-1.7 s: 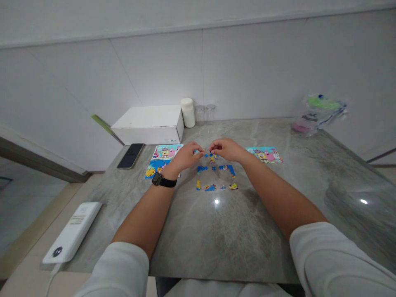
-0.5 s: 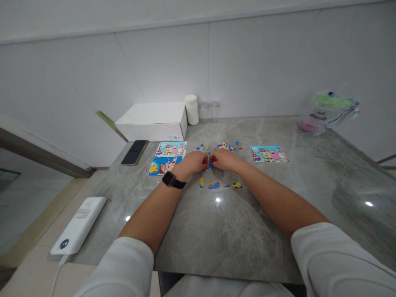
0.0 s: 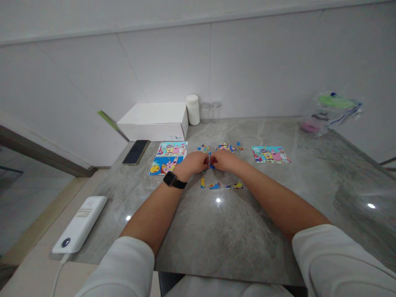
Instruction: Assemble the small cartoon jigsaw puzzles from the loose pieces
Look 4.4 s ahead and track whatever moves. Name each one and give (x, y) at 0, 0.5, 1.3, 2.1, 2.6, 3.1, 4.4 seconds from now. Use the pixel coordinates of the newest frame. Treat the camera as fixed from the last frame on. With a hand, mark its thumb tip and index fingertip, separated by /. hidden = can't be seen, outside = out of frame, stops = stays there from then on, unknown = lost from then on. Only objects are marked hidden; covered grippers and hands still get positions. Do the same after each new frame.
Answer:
left hand: (207, 166)/(207, 165) (207, 167)/(206, 165) (207, 166)/(206, 165) (202, 150)/(204, 149) (199, 143)/(202, 141) (205, 154)/(207, 154) (208, 156)/(208, 156)
right hand: (215, 164)/(212, 164) (215, 167)/(213, 166) (218, 156)/(217, 155) (232, 145)/(231, 145) (234, 145)/(232, 145) (235, 152)/(230, 151) (233, 152)/(227, 149)

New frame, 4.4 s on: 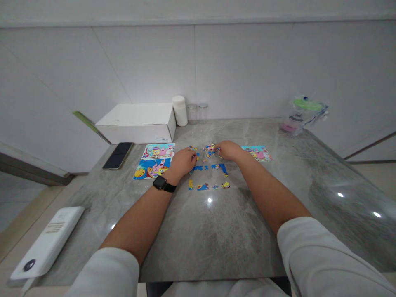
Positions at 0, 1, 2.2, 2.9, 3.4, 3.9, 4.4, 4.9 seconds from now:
blue edge puzzle piece: hidden hidden hidden hidden hidden (211, 145) (213, 159) (206, 165)
left hand: (196, 157)/(196, 158) (195, 156)/(196, 157) (195, 157)/(196, 157) (191, 154)/(193, 153) (190, 153)/(191, 149) (189, 147)/(191, 143) (204, 163)/(204, 164) (204, 166)/(202, 169)
right hand: (220, 153)/(214, 150) (225, 150)/(222, 148) (215, 149)/(210, 147) (212, 145)/(210, 143) (208, 149)/(206, 147) (211, 148)/(211, 147) (213, 162)/(212, 160) (210, 165)/(207, 163)

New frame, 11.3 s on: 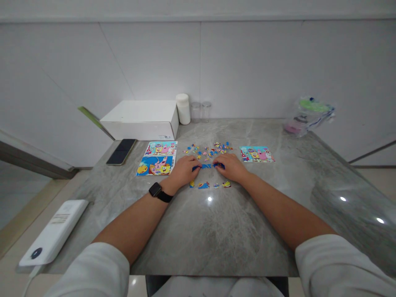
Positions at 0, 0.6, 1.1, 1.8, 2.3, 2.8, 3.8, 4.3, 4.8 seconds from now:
left hand: (199, 169)/(202, 168) (199, 168)/(203, 168) (193, 163)/(197, 162) (193, 165)/(194, 166) (192, 162)/(195, 161) (189, 156)/(190, 155) (194, 183)/(196, 181) (193, 183)/(196, 182) (191, 184)/(194, 182)
right hand: (217, 167)/(213, 165) (215, 167)/(212, 167) (220, 161)/(215, 161) (221, 164)/(218, 165) (222, 161)/(218, 162) (239, 147)/(234, 142) (229, 186)/(227, 186) (229, 185)/(227, 185) (222, 185)/(219, 182)

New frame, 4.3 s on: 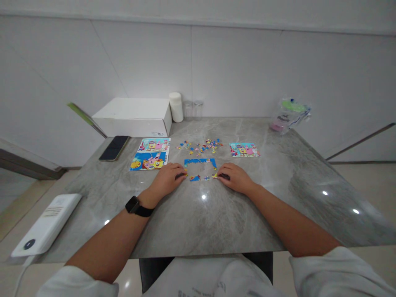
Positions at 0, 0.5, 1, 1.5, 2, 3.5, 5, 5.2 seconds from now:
left hand: (185, 176)/(188, 175) (183, 177)/(186, 175) (185, 178)/(188, 177) (184, 177)/(188, 176) (185, 177)/(189, 175) (185, 177)/(188, 176) (178, 167)/(182, 166) (178, 168)/(182, 167)
right hand: (218, 177)/(217, 177) (212, 177)/(209, 174) (193, 182)/(192, 180) (191, 178)/(191, 177) (191, 178)/(191, 177) (207, 179)/(206, 176) (226, 144)/(224, 142) (220, 142)/(217, 140)

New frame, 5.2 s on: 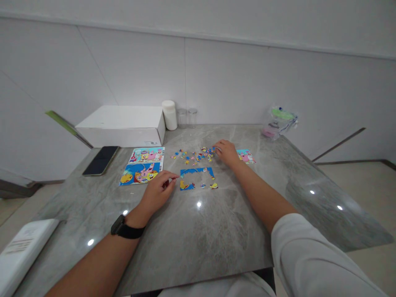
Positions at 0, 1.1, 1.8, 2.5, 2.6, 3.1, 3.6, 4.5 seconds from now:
solid blue puzzle piece: hidden hidden hidden hidden (216, 155) (222, 161) stops
small pink puzzle piece: hidden hidden hidden hidden hidden (219, 145) (207, 168) (198, 181)
left hand: (175, 180)/(179, 179) (178, 182)/(182, 181) (179, 183)/(183, 182) (179, 183)/(184, 182) (179, 183)/(183, 182) (178, 182)/(183, 182) (194, 175)/(194, 177) (200, 182)/(194, 187)
right hand: (216, 150)/(213, 148) (219, 156)/(218, 156) (221, 162)/(220, 162) (218, 158)/(218, 157) (216, 155)/(217, 154) (219, 146)/(218, 147) (207, 170)/(206, 169) (202, 185)/(200, 179)

